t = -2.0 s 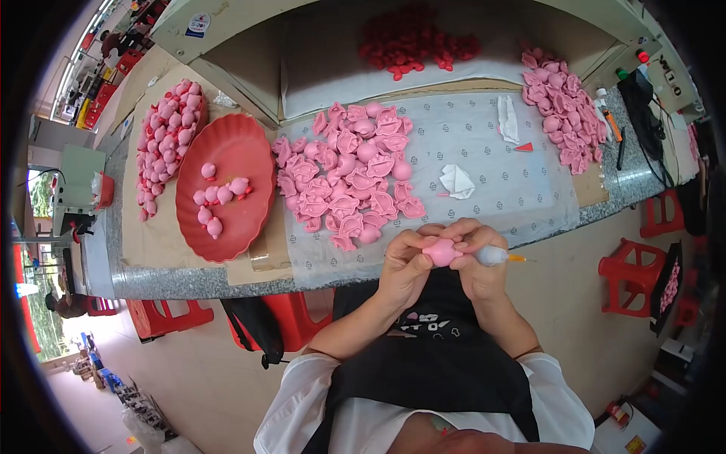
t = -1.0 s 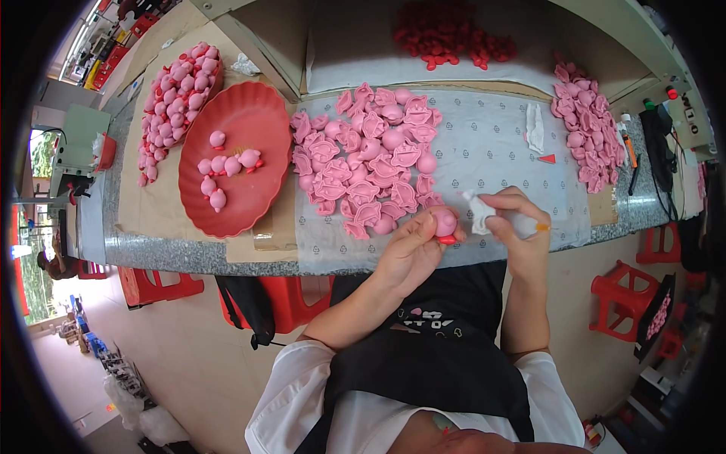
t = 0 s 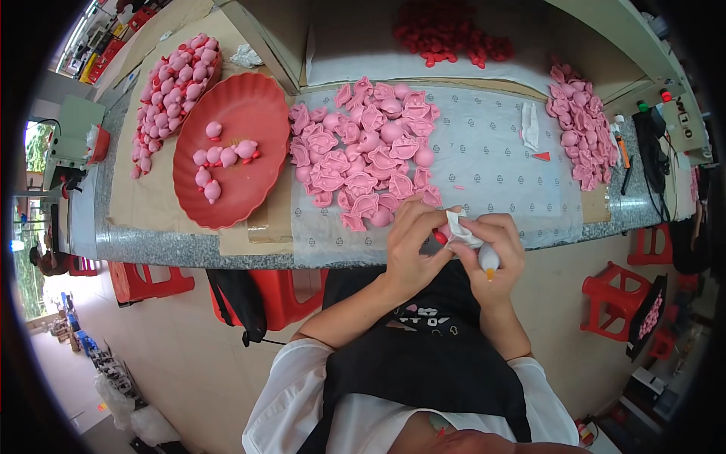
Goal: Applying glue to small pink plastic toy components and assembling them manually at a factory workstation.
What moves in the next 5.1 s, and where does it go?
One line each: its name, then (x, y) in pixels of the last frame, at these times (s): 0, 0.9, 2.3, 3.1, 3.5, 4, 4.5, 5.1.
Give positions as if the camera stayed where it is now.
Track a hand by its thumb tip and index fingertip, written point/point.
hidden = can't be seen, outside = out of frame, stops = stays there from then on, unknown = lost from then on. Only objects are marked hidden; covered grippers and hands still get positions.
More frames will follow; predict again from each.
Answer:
white glue bottle with orange nozzle: (489, 259) (502, 252) (498, 240) (487, 243) (493, 192) (416, 195) (415, 214) (454, 58)
round pink toy with red feet: (445, 233) (456, 225) (457, 238) (443, 223) (339, 183) (369, 183) (382, 204) (230, 178)
crumpled white tissue: (459, 228) (495, 185) stops
left hand: (457, 240)/(454, 214) (446, 233)/(449, 207) (447, 224)/(472, 223) (443, 238)/(440, 214) (349, 195)/(338, 164) (361, 195)/(350, 176) (380, 219)/(371, 209) (238, 173)/(216, 160)
right hand: (463, 237)/(473, 225) (458, 242)/(475, 224) (464, 247)/(466, 221) (445, 237)/(453, 219) (463, 190)/(460, 172) (382, 197)/(385, 179) (390, 213)/(396, 198) (438, 62)/(442, 52)

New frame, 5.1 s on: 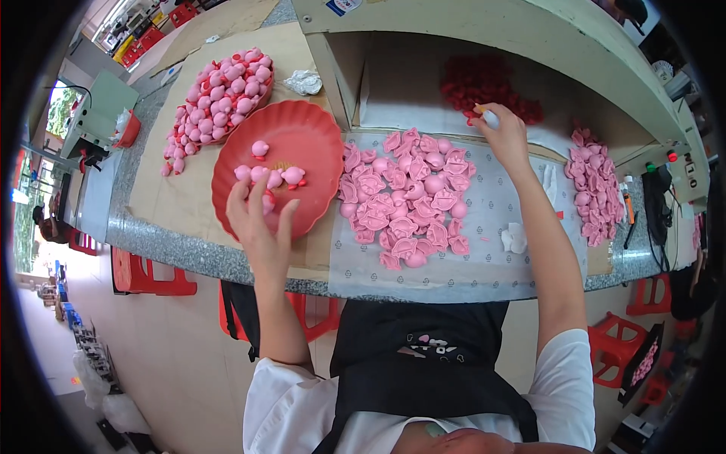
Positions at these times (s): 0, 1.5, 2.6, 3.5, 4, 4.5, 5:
white glue bottle with orange nozzle: (490, 118) (521, 280) (500, 305) (531, 277) (522, 280) (572, 296) (533, 321)
red plastic feet piece: (471, 119) (503, 267) (482, 291) (508, 278) (480, 269) (481, 284) (482, 287)
pink plastic shell half: hidden hidden hidden (501, 272) (477, 254) (487, 271) (489, 274)
left hand: (286, 200)/(267, 183) (484, 268)/(492, 256) (481, 278)/(456, 286) (490, 283)/(494, 263) (468, 266)/(478, 238) (470, 268)/(493, 253) (473, 272)/(497, 258)
right hand: (476, 121)/(480, 111) (493, 273)/(501, 254) (480, 301)/(485, 286) (509, 277)/(508, 269) (509, 292)/(517, 262) (570, 305)/(581, 282) (501, 333)/(543, 313)

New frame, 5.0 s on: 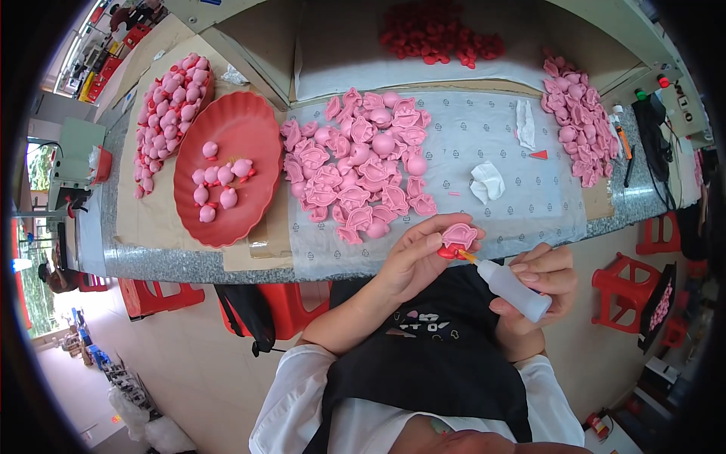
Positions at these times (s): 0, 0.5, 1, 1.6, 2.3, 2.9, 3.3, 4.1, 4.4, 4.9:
right hand: (476, 306)/(524, 280) (476, 309)/(520, 280) (468, 308)/(517, 282) (467, 311)/(515, 287) (473, 301)/(521, 281) (485, 295)/(530, 277) (488, 291)/(531, 274) (475, 302)/(523, 283) (485, 298)/(528, 278) (486, 301)/(533, 280)

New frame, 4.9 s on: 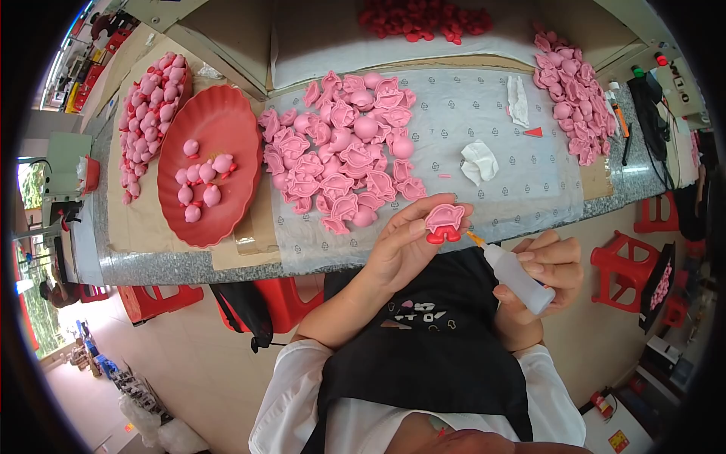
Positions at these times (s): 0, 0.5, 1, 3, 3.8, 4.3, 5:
white glue bottle with orange nozzle: (518, 279) (521, 280) (521, 293) (503, 290) (498, 285) (570, 149) (546, 137)
red plastic feet piece: (444, 235) (444, 235) (444, 235) (449, 238) (450, 241) (422, 220) (418, 216)
pink plastic shell half: (444, 217) (445, 217) (446, 217) (451, 220) (453, 223) (423, 203) (417, 200)
right hand: (482, 292)/(532, 270) (483, 292)/(534, 269) (485, 313)/(535, 283) (463, 307)/(515, 281) (461, 303)/(513, 278) (556, 152)/(572, 138) (531, 141)/(529, 123)

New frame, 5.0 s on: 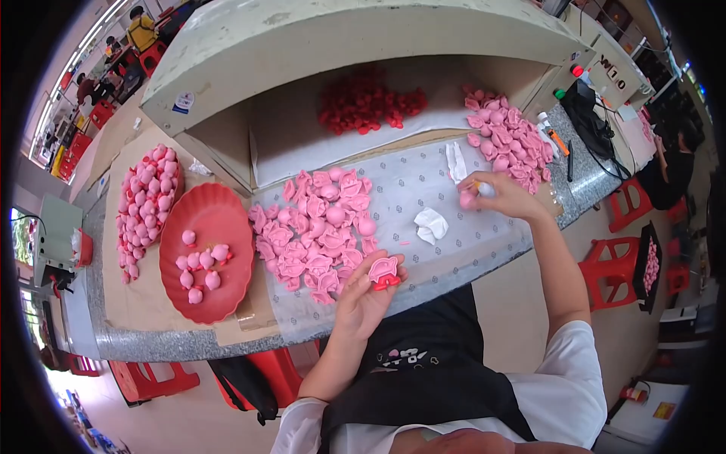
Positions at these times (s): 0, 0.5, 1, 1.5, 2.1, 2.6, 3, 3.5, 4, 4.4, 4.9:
white glue bottle with orange nozzle: (485, 190) (483, 217) (461, 290) (458, 279) (445, 273) (436, 277) (443, 292) (439, 299) (437, 292) (436, 286) (448, 272)
red plastic feet piece: (387, 281) (405, 283) (414, 289) (422, 303) (427, 296) (419, 295) (397, 287) (388, 292) hidden hidden hidden
pink plastic shell half: (383, 269) (404, 270) (416, 277) (422, 288) (415, 285) (406, 287) (412, 281) (403, 289) (388, 292) (388, 284) (401, 270)
pink plastic shell half: (466, 199) (464, 210) (423, 280) (429, 288) (424, 281) (413, 282) (414, 286) (405, 294) (390, 292) (389, 284) (402, 270)
left hand: (364, 280)/(382, 252) (381, 276)/(403, 253) (403, 279)/(417, 257) (416, 295)/(418, 255) (414, 299)/(420, 264) (412, 300)/(419, 273) (412, 300)/(407, 275) (395, 301)/(395, 289) (376, 296)/(375, 283) (373, 287)/(373, 277) (392, 280)/(387, 261)
right hand: (474, 197)/(469, 182) (467, 219)/(471, 207) (430, 296)/(425, 269) (433, 306)/(426, 275) (432, 280)/(415, 277) (429, 276)/(406, 280) (411, 298)/(419, 273) (401, 306)/(410, 280) (398, 299)/(405, 288) (398, 291)/(403, 281) (412, 276)/(416, 266)

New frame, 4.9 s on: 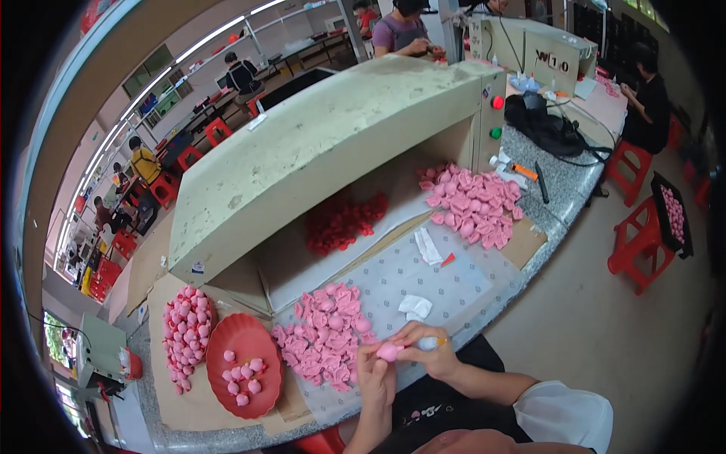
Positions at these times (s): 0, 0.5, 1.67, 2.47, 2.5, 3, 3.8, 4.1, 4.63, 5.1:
white glue bottle with orange nozzle: (429, 343) (426, 350) (408, 322) (437, 321) (437, 315) (439, 325) (436, 335) (432, 335) (427, 341) (435, 349)
crumpled white tissue: (415, 308) (415, 308) (387, 342) (416, 327) (417, 322) (428, 299) stops
red plastic feet piece: hidden hidden hidden (414, 357) (412, 351) (411, 355) (395, 357) (389, 357) hidden hidden
pink plastic shell half: (388, 352) (388, 360) hidden (402, 352) (400, 347) (402, 349) (404, 347) (400, 350) (393, 351) (398, 363)
pink plastic shell half: (389, 352) (389, 360) hidden (403, 351) (401, 345) (403, 348) (405, 346) (400, 350) (393, 351) (398, 363)
left hand: (383, 361)/(376, 348) (403, 368)/(380, 347) (374, 352)/(390, 338) (396, 357)/(408, 343) (395, 353)/(407, 340) (393, 354)/(406, 340) (415, 358)/(404, 334) (408, 358)/(392, 341) (384, 358)/(384, 350) (385, 368)/(385, 360)
right hand: (398, 354)/(399, 346) (398, 363)/(399, 355) (392, 347)/(386, 335) (413, 325)/(414, 321) (415, 320)/(417, 318) (420, 340)/(409, 324) (413, 351)/(406, 338) (412, 345)/(413, 338) (408, 345)/(409, 339) (408, 361)/(413, 353)

